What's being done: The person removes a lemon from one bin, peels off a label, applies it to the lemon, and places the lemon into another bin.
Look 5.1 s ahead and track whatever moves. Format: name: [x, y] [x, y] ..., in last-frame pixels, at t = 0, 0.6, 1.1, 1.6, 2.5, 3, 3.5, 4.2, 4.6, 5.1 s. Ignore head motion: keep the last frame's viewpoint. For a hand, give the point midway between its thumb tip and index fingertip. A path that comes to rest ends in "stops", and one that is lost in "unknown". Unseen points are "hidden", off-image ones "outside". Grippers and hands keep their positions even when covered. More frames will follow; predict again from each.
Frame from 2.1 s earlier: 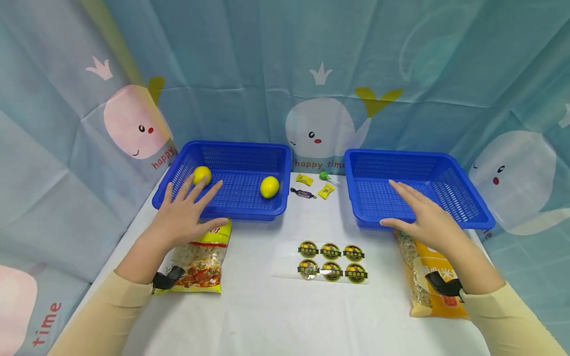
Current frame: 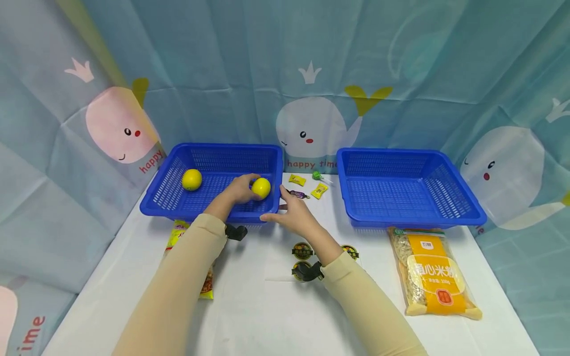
yellow lemon: [261, 188] [261, 188] [258, 186] [250, 178] [292, 211] [308, 220] stops
left hand: [254, 186] [255, 187] [251, 185] [244, 174] [285, 214] [299, 221] stops
right hand: [265, 200] [265, 200] [265, 200] [272, 187] [292, 211] [306, 218] [309, 214] stops

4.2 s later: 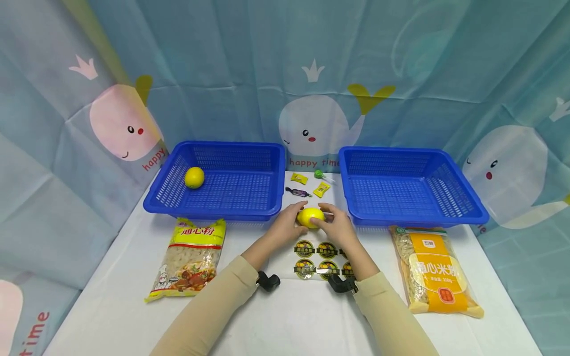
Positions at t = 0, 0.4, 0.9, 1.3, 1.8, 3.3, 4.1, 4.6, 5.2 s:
left hand: [302, 216] [304, 215] [301, 215] [294, 227] [291, 245] [298, 242] [297, 244] [293, 237] [292, 236]
right hand: [309, 212] [308, 212] [310, 212] [321, 217] [314, 247] [309, 240] [311, 242] [309, 244] [314, 212]

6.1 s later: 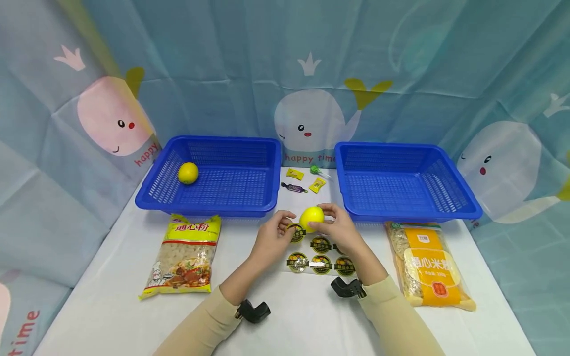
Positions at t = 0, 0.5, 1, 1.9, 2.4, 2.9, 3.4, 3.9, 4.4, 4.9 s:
round black and gold sticker: [296, 233] [297, 232] [299, 232] [307, 230] [309, 230] [311, 227] [313, 226] stops
left hand: [289, 225] [292, 223] [294, 223] [298, 232] [300, 234] [300, 234] [301, 233] [300, 232] [296, 231] [294, 231]

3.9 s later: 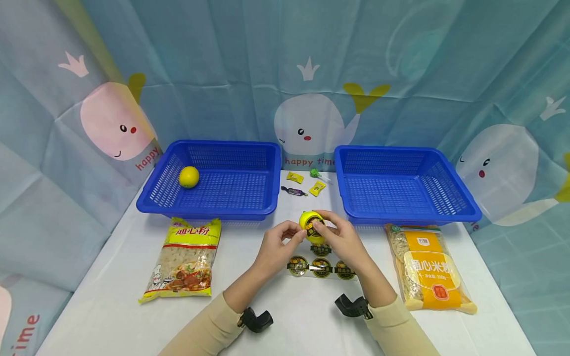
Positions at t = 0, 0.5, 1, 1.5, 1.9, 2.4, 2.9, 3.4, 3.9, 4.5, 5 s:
yellow lemon: [312, 225] [311, 227] [311, 227] [313, 229] [315, 230] [314, 231] [322, 233] [323, 232] [323, 232] [341, 218] [356, 199]
round black and gold sticker: [314, 227] [315, 227] [315, 228] [317, 229] [319, 229] [315, 233] [320, 237] [321, 235] [320, 236] [339, 222] [356, 200]
left hand: [300, 235] [296, 233] [294, 234] [295, 235] [296, 235] [300, 240] [312, 229] [315, 229] [316, 229] [335, 214] [350, 196]
right hand: [307, 218] [304, 220] [302, 223] [302, 228] [306, 223] [314, 220] [319, 220] [378, 193] [442, 190] [468, 202] [468, 203]

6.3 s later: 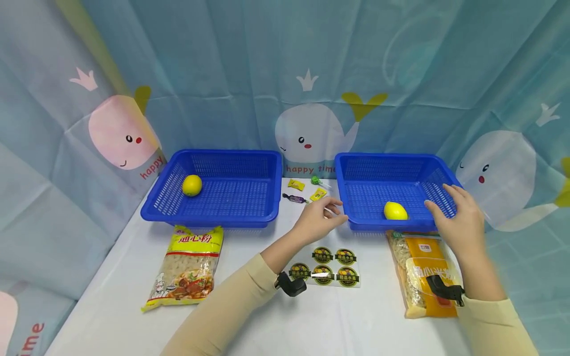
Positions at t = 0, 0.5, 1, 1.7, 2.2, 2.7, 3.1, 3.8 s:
yellow lemon: [191, 185] [191, 185] [191, 185] [191, 185] [191, 185] [199, 186] [204, 182] [215, 180]
left hand: [340, 212] [306, 194] [260, 159] [215, 158] [196, 173] [195, 181] [199, 178] [210, 177]
right hand: [435, 193] [365, 194] [293, 198] [264, 208] stops

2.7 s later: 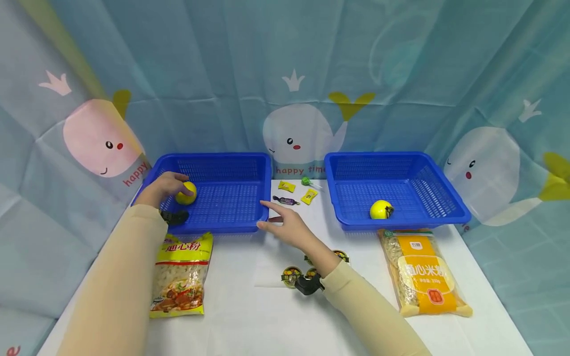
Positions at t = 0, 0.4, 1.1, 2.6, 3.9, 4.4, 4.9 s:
yellow lemon: [185, 193] [190, 188] [200, 187] [295, 235] [300, 224] [300, 222] [300, 217]
left hand: [181, 187] [185, 183] [196, 183] [287, 234] [290, 223] stops
right hand: [252, 213] [252, 213] [253, 213] [296, 229] [297, 219] stops

